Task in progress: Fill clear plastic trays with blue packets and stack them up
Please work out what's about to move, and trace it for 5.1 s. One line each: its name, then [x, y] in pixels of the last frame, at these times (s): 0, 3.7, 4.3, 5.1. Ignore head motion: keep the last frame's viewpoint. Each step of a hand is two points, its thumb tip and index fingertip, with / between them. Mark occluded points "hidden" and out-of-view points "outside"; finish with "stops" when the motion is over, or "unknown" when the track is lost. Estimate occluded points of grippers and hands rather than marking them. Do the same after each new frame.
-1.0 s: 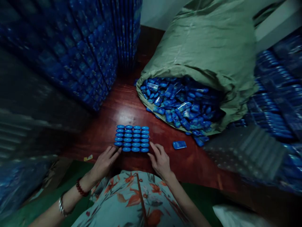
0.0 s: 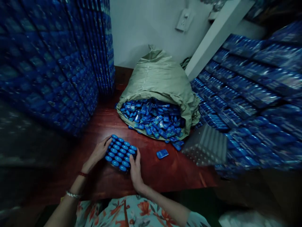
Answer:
clear tray filled with blue packets: [121, 153] [103, 100] stops
blue packet: [117, 105] [117, 105] [112, 112] [132, 145]
left hand: [111, 139]/[112, 136] [104, 113]/[107, 107] [106, 123]/[105, 119] [130, 123]/[125, 117]

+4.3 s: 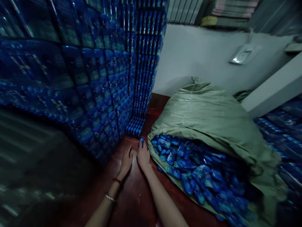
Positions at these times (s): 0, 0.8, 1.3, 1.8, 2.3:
heap of loose blue packets: [201, 173] [191, 166] [194, 167] [192, 164] [195, 167]
blue packet: [142, 141] [163, 209] stops
left hand: [132, 150]/[131, 144] [160, 160]/[154, 150] [171, 147]/[169, 139] [170, 130]/[167, 127] [159, 153]/[157, 146]
right hand: [142, 149]/[141, 140] [194, 150]/[195, 143] [193, 139]/[190, 135] [191, 134]/[187, 130] [186, 172]/[182, 161]

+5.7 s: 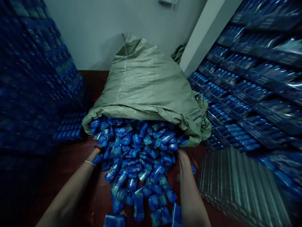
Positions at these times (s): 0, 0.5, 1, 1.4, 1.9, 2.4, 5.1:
green woven sack: hidden hidden [145, 90] [146, 92] [147, 94] [147, 96] [144, 83]
heap of loose blue packets: hidden hidden [139, 165] [138, 166] [136, 172] [137, 173] [139, 154]

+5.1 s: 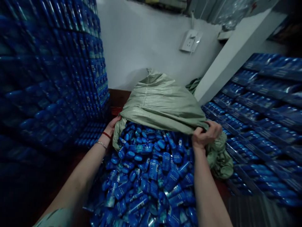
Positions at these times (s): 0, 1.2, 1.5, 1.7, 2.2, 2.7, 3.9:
heap of loose blue packets: [149, 177] [149, 177] [149, 177] [149, 177] [149, 177] [149, 177] [154, 179]
left hand: [125, 116]/[129, 118] [177, 129]/[188, 129] [186, 121]/[186, 123] [191, 120]/[190, 122] unknown
right hand: [201, 126]/[202, 119] [218, 152]/[226, 149] [232, 152]/[218, 150] [220, 150]/[218, 147] [214, 133]/[210, 133] [214, 148]/[211, 143] outside

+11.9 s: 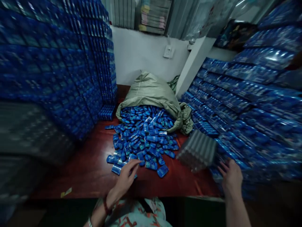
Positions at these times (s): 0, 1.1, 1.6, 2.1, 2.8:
empty clear plastic tray: hidden [197, 145] [189, 163] [144, 153] [96, 180]
left hand: [138, 166]/[143, 164] [182, 154]/[189, 149] [187, 155]/[193, 151] [134, 154]/[134, 144] [88, 182]/[83, 178]
right hand: [229, 160]/[227, 158] [189, 163]/[198, 153] [186, 166]/[188, 162] [149, 153]/[149, 148] [110, 164]/[106, 157]

